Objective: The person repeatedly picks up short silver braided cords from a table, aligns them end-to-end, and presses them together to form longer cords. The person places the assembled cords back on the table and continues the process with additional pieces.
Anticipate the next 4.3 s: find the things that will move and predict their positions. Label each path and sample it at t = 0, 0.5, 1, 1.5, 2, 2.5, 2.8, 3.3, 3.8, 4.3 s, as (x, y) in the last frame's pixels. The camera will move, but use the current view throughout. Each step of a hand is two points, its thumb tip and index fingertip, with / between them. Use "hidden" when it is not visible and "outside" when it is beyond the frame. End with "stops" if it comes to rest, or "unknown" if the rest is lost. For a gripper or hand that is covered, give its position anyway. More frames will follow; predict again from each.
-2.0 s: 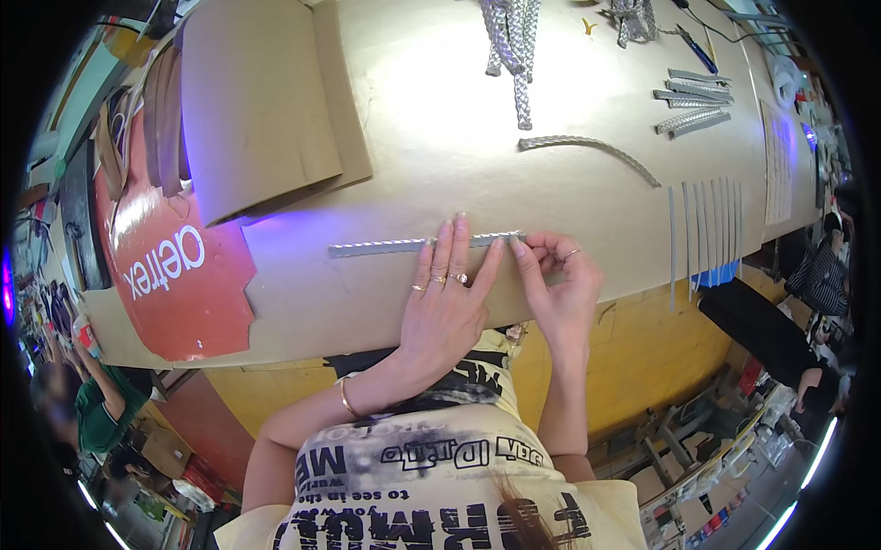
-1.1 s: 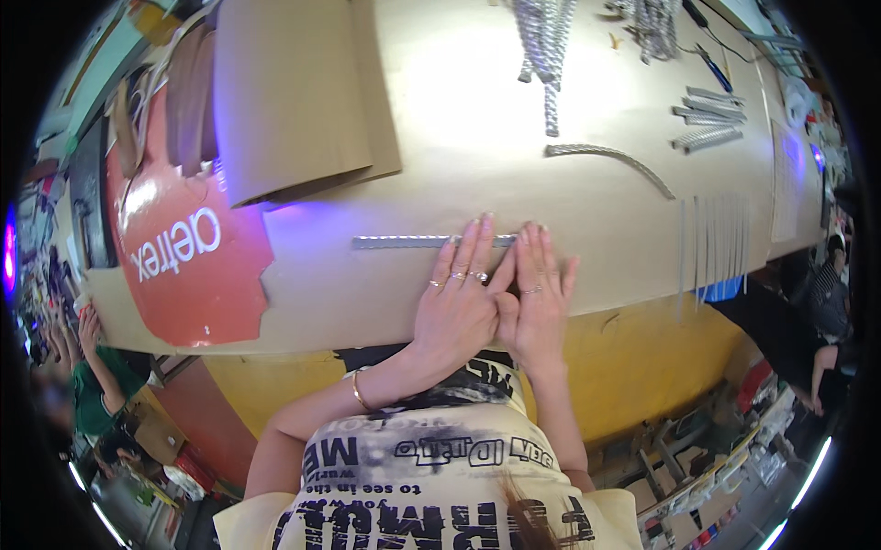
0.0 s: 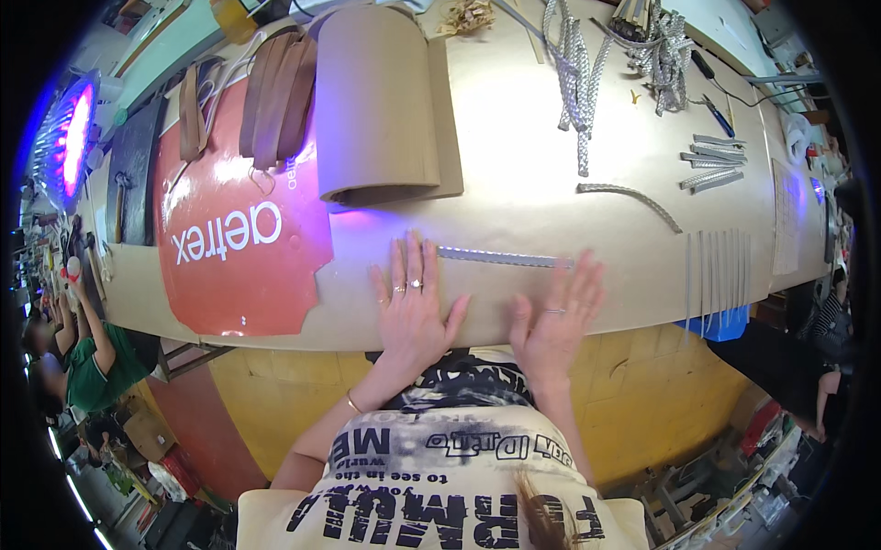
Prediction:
silver braided cord: (493, 254) (491, 253) (496, 252) (478, 248) (393, 243) (471, 273) (490, 262) stops
flat gray strip: (493, 258) (490, 257) (496, 256) (477, 252) (392, 248) (472, 279) (490, 265) stops
left hand: (462, 296)/(421, 241) (464, 301)/(447, 249) (461, 296)/(434, 240) (401, 270)/(364, 229) (337, 231)/(361, 185) (419, 287)/(417, 257) (472, 315)/(485, 276) (544, 321)/(559, 270) stops
right hand: (517, 292)/(563, 254) (481, 299)/(503, 254) (519, 279)/(551, 244) (494, 276)/(504, 265) (438, 281)/(436, 248) (542, 278)/(541, 261) (563, 278)/(576, 253) (579, 265)/(582, 263) (575, 269)/(579, 264) (571, 269)/(580, 271)

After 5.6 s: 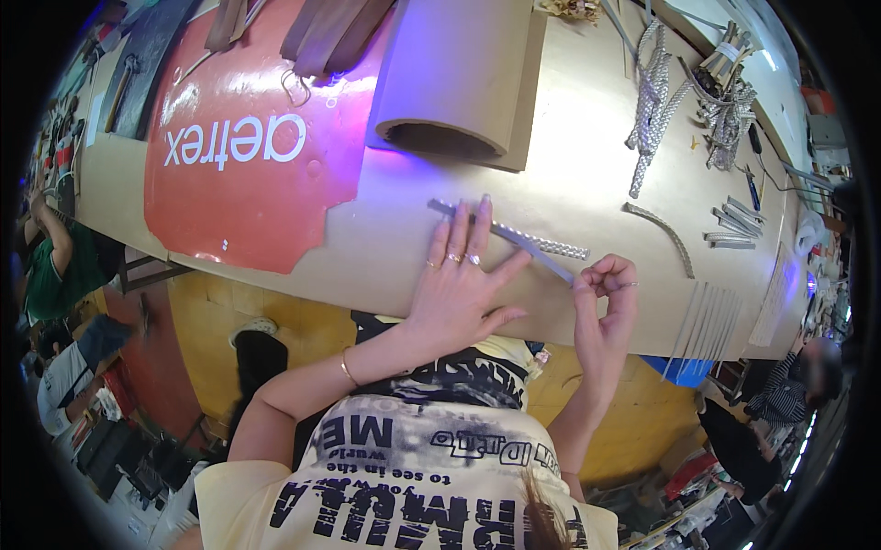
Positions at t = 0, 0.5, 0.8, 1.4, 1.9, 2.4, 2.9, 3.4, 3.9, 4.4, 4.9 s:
silver braided cord: (511, 232) (511, 221) (516, 223) (508, 219) (491, 214) stops
flat gray strip: (507, 236) (508, 224) (514, 228) (516, 232) (490, 219) (486, 216) (486, 222) (489, 220) (496, 227) (492, 227) (485, 222)
left hand: (519, 308)/(525, 251) (514, 299)/(519, 233) (515, 294)/(519, 229) (512, 294)/(518, 224) (470, 285)/(484, 221) (480, 293)/(483, 229) (479, 300)/(489, 233) (481, 301)/(489, 226) (483, 309)/(476, 218) (482, 311)/(476, 215) (487, 306)/(489, 222)
right hand: (580, 277)/(592, 267) (572, 261)/(586, 249) (595, 256)/(586, 242) (492, 317)/(529, 245) (523, 243)/(537, 242) (489, 219)/(514, 230) (499, 220)/(513, 241) (501, 219)/(515, 238) (513, 229)/(525, 243) (512, 230)/(524, 244) (505, 227)/(523, 239)

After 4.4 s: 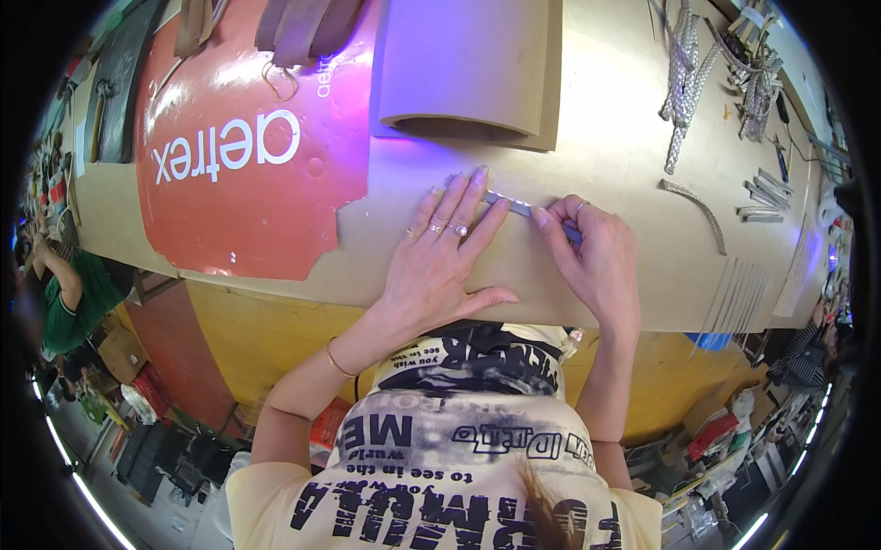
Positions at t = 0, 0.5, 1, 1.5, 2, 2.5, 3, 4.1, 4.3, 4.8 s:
left hand: (512, 298)/(501, 198) (517, 293)/(516, 205) (523, 297)/(508, 201) (536, 298)/(529, 207) (536, 292)/(535, 212) (543, 295)/(538, 211) (551, 298)/(557, 221) unknown
right hand: (542, 213)/(554, 226) (534, 210)/(552, 220) (574, 219)/(580, 234) (573, 216)/(579, 229) (570, 216)/(585, 232) (590, 227)/(592, 237) (588, 228)/(591, 236) (608, 237)/(606, 246) (608, 236)/(605, 246) (610, 230)/(608, 240)

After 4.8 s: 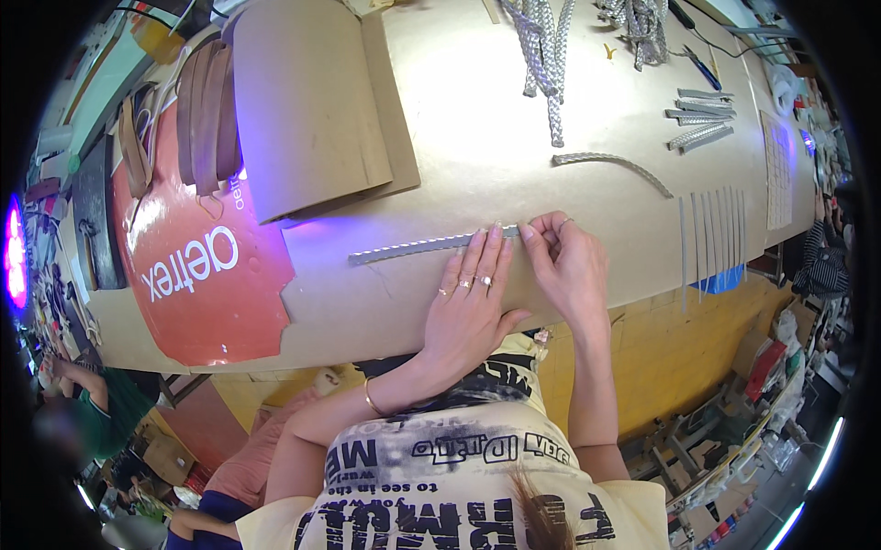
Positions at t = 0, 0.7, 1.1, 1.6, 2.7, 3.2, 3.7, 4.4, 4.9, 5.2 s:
silver braided cord: (440, 239) (439, 244) (440, 244) (443, 241) (444, 235) (520, 218) (710, 133) stops
flat gray strip: (440, 245) (439, 249) (440, 248) (444, 245) (443, 240) (521, 220) (710, 134) stops
silver braided cord: (619, 162) (619, 162) (619, 162) (619, 162) (619, 162) (619, 162) (619, 162) (546, 196) (523, 197) (522, 217)
right hand: (527, 226)/(534, 236) (529, 227)/(534, 236) (511, 259)/(520, 230) (482, 284)/(498, 232) (486, 256)/(504, 221) (551, 245)/(560, 235) (639, 157)/(659, 146) (548, 181)/(542, 195) (531, 217)/(527, 194) (519, 246)/(507, 215)

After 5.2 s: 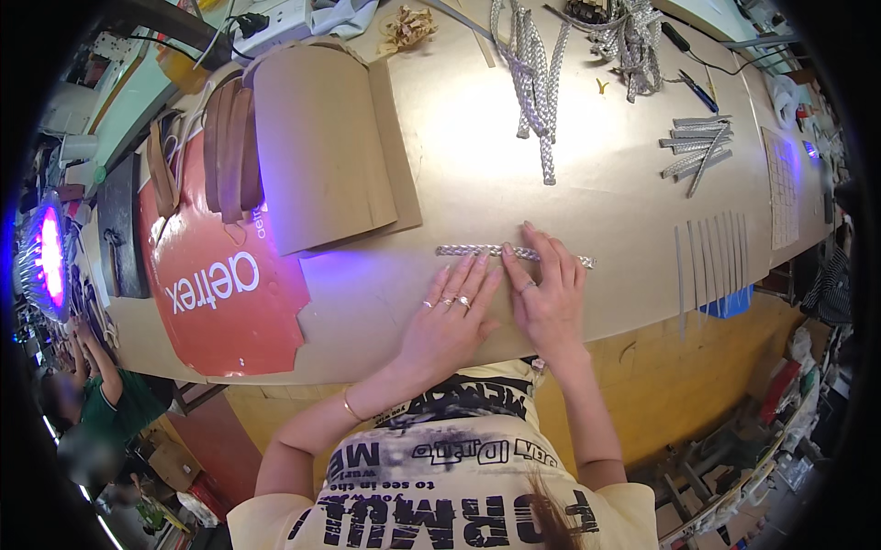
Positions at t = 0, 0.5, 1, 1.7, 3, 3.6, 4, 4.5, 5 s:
silver braided cord: (518, 252) (516, 254) (516, 253) (514, 246) (479, 275) (476, 271) (473, 269) (485, 269) (485, 269)
flat gray strip: (680, 278) (680, 278) (676, 261) (526, 307) (486, 281) (478, 277) (477, 276) (494, 276) (490, 277)
left hand: (492, 325)/(492, 270) (497, 317)/(485, 259) (499, 315)/(489, 257) (480, 323)/(474, 288) (437, 324)/(418, 281) (438, 321)/(416, 273) stops
right hand: (517, 278)/(505, 249) (660, 281)/(673, 273) (677, 240)/(681, 257) (499, 305)/(513, 305) (449, 273)/(459, 282) (443, 265)/(454, 272) (442, 266)/(454, 273) (458, 268)/(473, 275) (456, 269)/(469, 273)

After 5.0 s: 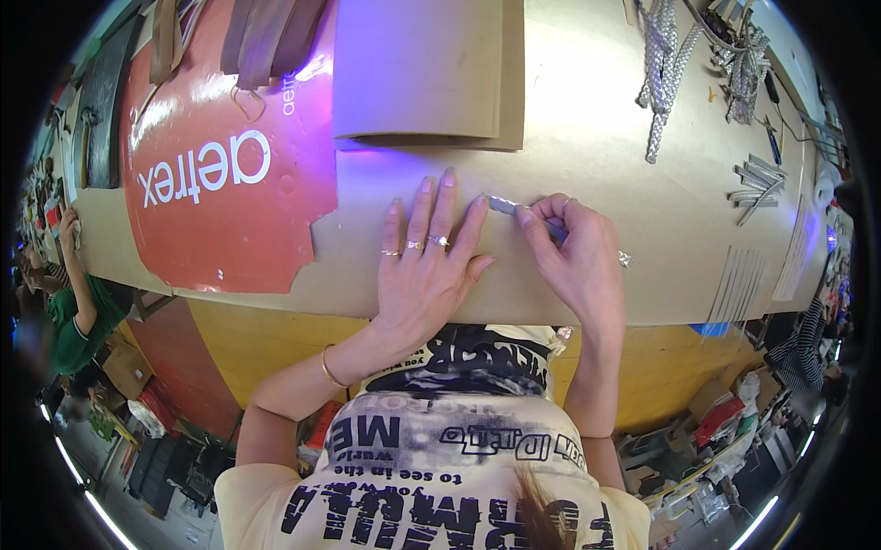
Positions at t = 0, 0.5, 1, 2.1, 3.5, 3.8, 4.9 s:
left hand: (479, 258)/(479, 198) (488, 274)/(494, 216) (492, 277)/(483, 221) (504, 266)/(498, 209) (511, 265)/(525, 211) (529, 288)/(539, 224) (556, 297)/(574, 238)
right hand: (526, 213)/(533, 221) (523, 209)/(534, 217) (527, 210)/(534, 222) (553, 224)/(558, 232) (578, 238)/(582, 247) (578, 238)/(581, 245) (599, 250)/(599, 263)

